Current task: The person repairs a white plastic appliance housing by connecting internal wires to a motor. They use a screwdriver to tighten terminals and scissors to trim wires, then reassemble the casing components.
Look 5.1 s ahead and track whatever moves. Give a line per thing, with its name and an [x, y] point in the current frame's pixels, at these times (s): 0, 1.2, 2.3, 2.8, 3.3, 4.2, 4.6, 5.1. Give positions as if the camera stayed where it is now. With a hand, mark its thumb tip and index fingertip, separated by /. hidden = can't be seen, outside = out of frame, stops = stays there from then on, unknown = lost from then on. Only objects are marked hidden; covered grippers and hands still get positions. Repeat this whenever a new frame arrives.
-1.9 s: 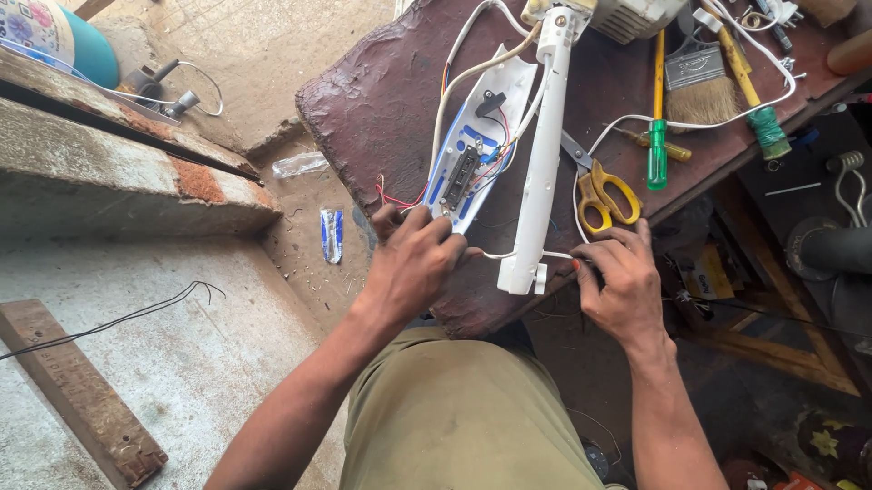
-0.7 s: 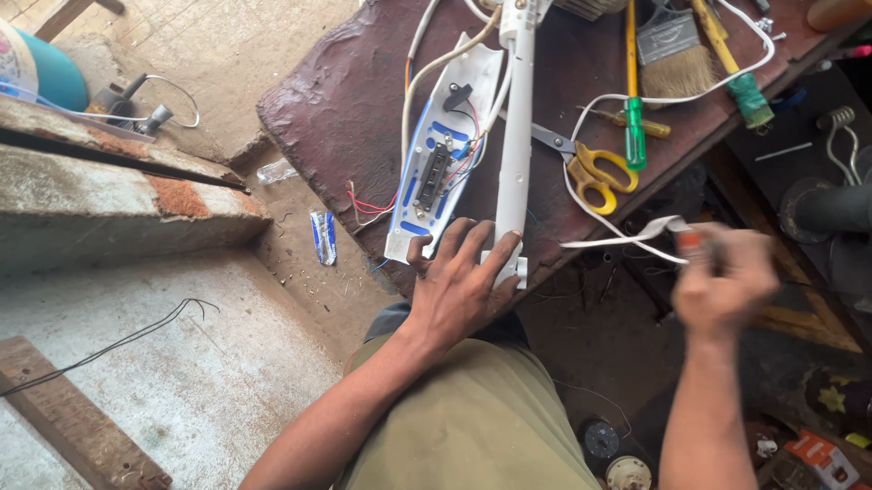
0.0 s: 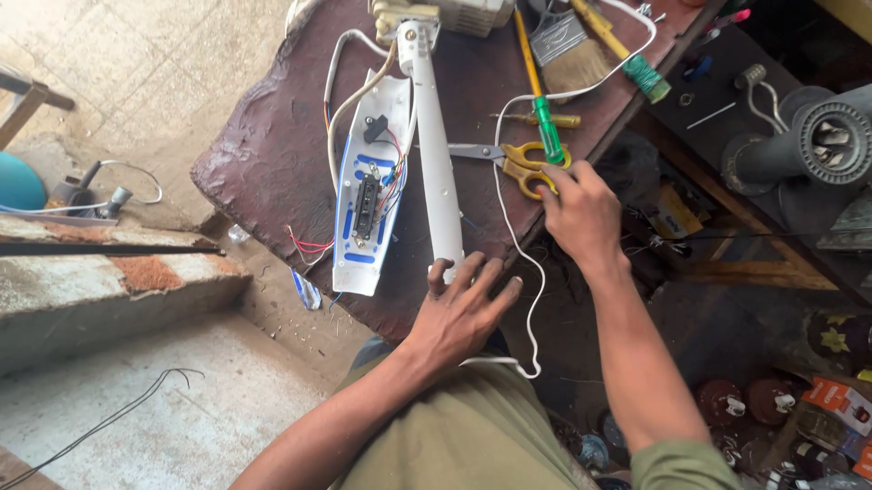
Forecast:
white power cord: [507, 218] [578, 95] hidden outside stops
white fan motor with neck housing: [429, 116] [433, 87] [433, 87] [429, 98] [393, 106] [364, 97] [382, 96] [393, 109]
white and blue switch panel: [372, 186] [372, 186] [372, 186] [395, 187] [393, 193] [398, 201] stops
yellow-handled scissors: [515, 161] [485, 158] stops
cream motor cable with coloured wires: [331, 143] [331, 143] [331, 143] [331, 143] [331, 143] [339, 160] [346, 142] [346, 142]
left hand: [490, 311]/[514, 283] [568, 189]/[576, 173] [316, 233]/[308, 218] [376, 271]/[338, 248] [392, 286]/[375, 256] [384, 260]/[346, 231] [393, 265]/[376, 244] [432, 158]/[419, 143]
right hand: [541, 190]/[544, 167] [545, 207]/[551, 201] unknown

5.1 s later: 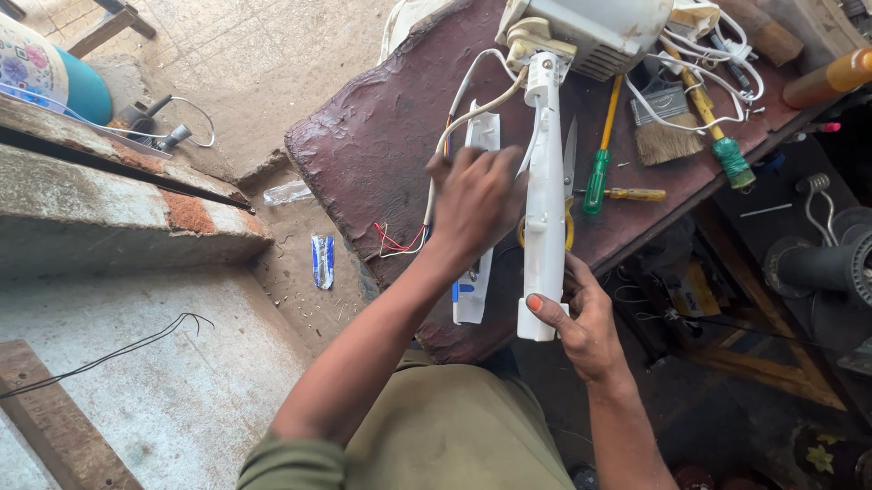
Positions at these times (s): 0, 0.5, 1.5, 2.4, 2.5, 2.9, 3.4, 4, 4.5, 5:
white fan motor with neck housing: [548, 140] [573, 136] [571, 143] [542, 141] [536, 139] [528, 120] [512, 109] [511, 79] [503, 58] [507, 57]
white and blue switch panel: [473, 272] [472, 234] [456, 222] [474, 209] [474, 210] [477, 215] [471, 246] stops
white switch cable: [485, 53] [492, 50] [493, 57] [482, 61] [482, 61] [482, 61] [482, 61] [488, 65] [493, 75] [492, 77]
left hand: [520, 180]/[512, 161] [533, 160]/[534, 132] [517, 156]/[514, 146] [463, 198]/[461, 189] [461, 198]/[458, 187] [461, 212]/[461, 194] [446, 204]/[441, 190] [486, 63]/[479, 55] [492, 78]/[493, 68] [494, 79]/[496, 67]
right hand: [533, 303]/[548, 251] [540, 304]/[551, 247] [525, 303]/[554, 245] [517, 216]/[512, 185] [516, 207]/[512, 177] [511, 170]/[525, 149] [522, 148]/[559, 94] [518, 154]/[532, 152] [506, 157]/[524, 146] [508, 163]/[530, 149]

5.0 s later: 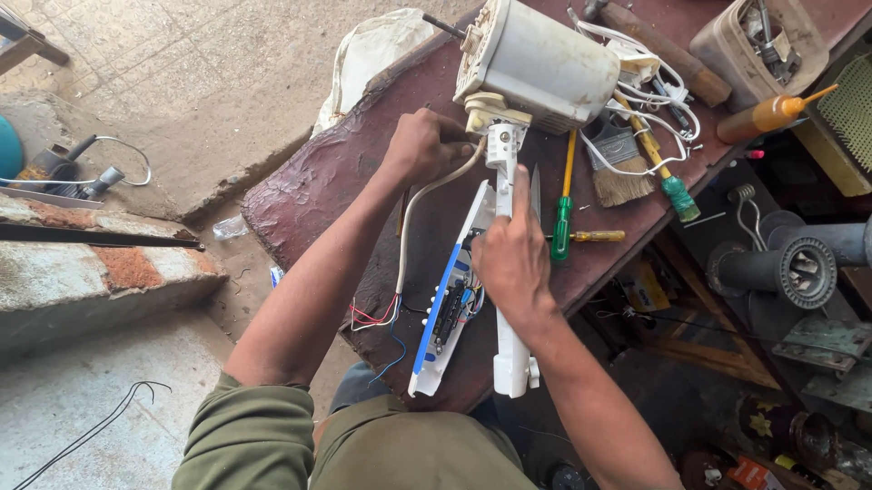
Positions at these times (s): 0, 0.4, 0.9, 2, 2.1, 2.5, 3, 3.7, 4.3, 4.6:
white fan motor with neck housing: [504, 188] [509, 191] [510, 203] [518, 209] [518, 210] [520, 213] [524, 215] [523, 217] [519, 222] [523, 226]
cream motor cable with coloured wires: [405, 231] [405, 231] [405, 231] [405, 231] [405, 231] [405, 231] [405, 231] [405, 231] [417, 256] [420, 246]
white switch cable: [463, 147] [469, 145] [478, 167] [504, 220] [504, 219] [480, 165] [464, 316] [453, 243] stops
left hand: [465, 150]/[466, 136] [472, 159]/[478, 146] [473, 167]/[474, 160] [487, 227]/[501, 215] [486, 225]/[495, 207] [506, 210]/[507, 193] [506, 228]/[505, 211] [425, 215]/[411, 209] [417, 303]/[413, 259] [402, 309]/[405, 275]
right hand: [487, 238]/[507, 224] [488, 239]/[524, 221] [491, 266]/[512, 241] [518, 279]/[514, 244] [519, 279]/[513, 245] [521, 280]/[514, 248] [523, 278]/[516, 246] [522, 278]/[511, 251] [502, 290]/[498, 259] [427, 364]/[397, 343]

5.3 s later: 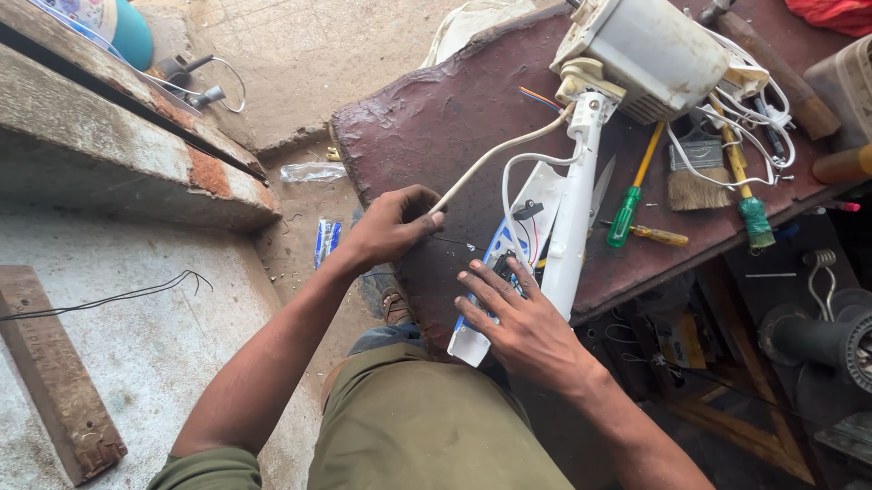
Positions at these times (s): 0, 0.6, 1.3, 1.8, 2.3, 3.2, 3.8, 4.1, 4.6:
white and blue switch panel: [510, 256] [518, 260] [505, 266] [469, 275] stops
cream motor cable with coloured wires: [470, 171] [457, 168] [452, 206] [452, 231] [469, 218] [468, 219] [473, 216] [477, 224] [483, 229]
left hand: [440, 218]/[439, 204] [403, 202]/[414, 211] [370, 272]/[395, 284] [366, 326]/[359, 284] [408, 363]/[397, 328] [407, 348]/[400, 326] [435, 314]/[407, 265] [421, 278]/[412, 244] [444, 265]/[447, 266]
right hand: [492, 328]/[462, 301] [513, 339]/[464, 303] [501, 341]/[467, 297] [425, 296]/[424, 255] [448, 277]/[438, 252] [459, 273]/[457, 263] [490, 253]/[487, 247] [477, 272]/[474, 267] [485, 280]/[482, 273]

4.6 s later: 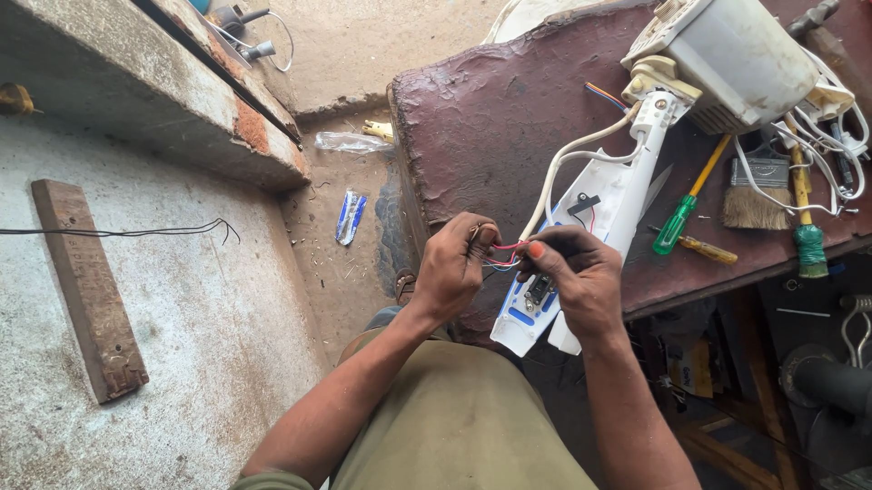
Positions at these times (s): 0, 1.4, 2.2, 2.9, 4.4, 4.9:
cream motor cable with coloured wires: [545, 193] [534, 188] [523, 180] [522, 187] [531, 192] [531, 191]
left hand: [495, 227]/[494, 231] [511, 256]/[510, 243] [435, 240]/[403, 205] [430, 243]/[432, 234] [522, 269]/[523, 257] [522, 273]/[521, 258]
right hand: [533, 249]/[529, 243] [545, 249]/[538, 242] [546, 240]/[555, 231] [551, 242]/[553, 231] [543, 257]/[541, 250] [535, 273]/[539, 253]

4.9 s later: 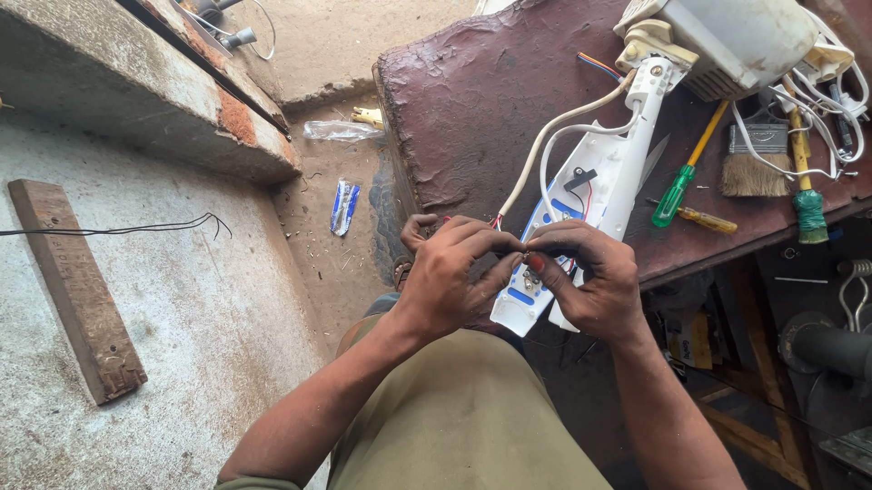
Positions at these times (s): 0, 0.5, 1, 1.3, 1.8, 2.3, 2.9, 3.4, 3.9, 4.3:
cream motor cable with coloured wires: [522, 180] [523, 179] [522, 178] [521, 176] [521, 175] [521, 175] [510, 173] [524, 178] [531, 184] [540, 184]
left hand: [518, 262]/[516, 248] [519, 266]/[514, 247] [512, 273]/[511, 258] [507, 269]/[509, 250] [507, 276]/[514, 249] [494, 294]/[495, 271] [473, 253]/[471, 238] [484, 228]/[491, 213] [506, 247]/[502, 231] [518, 255]/[514, 241]
right hand: [530, 262]/[533, 242] [551, 249]/[540, 261] [530, 269]/[534, 258] [528, 272]/[540, 258] [523, 272]/[532, 251] [523, 242]/[514, 248] [492, 229]/[491, 215] [507, 231]/[509, 214] [518, 238]/[522, 230] [533, 237]/[541, 246]

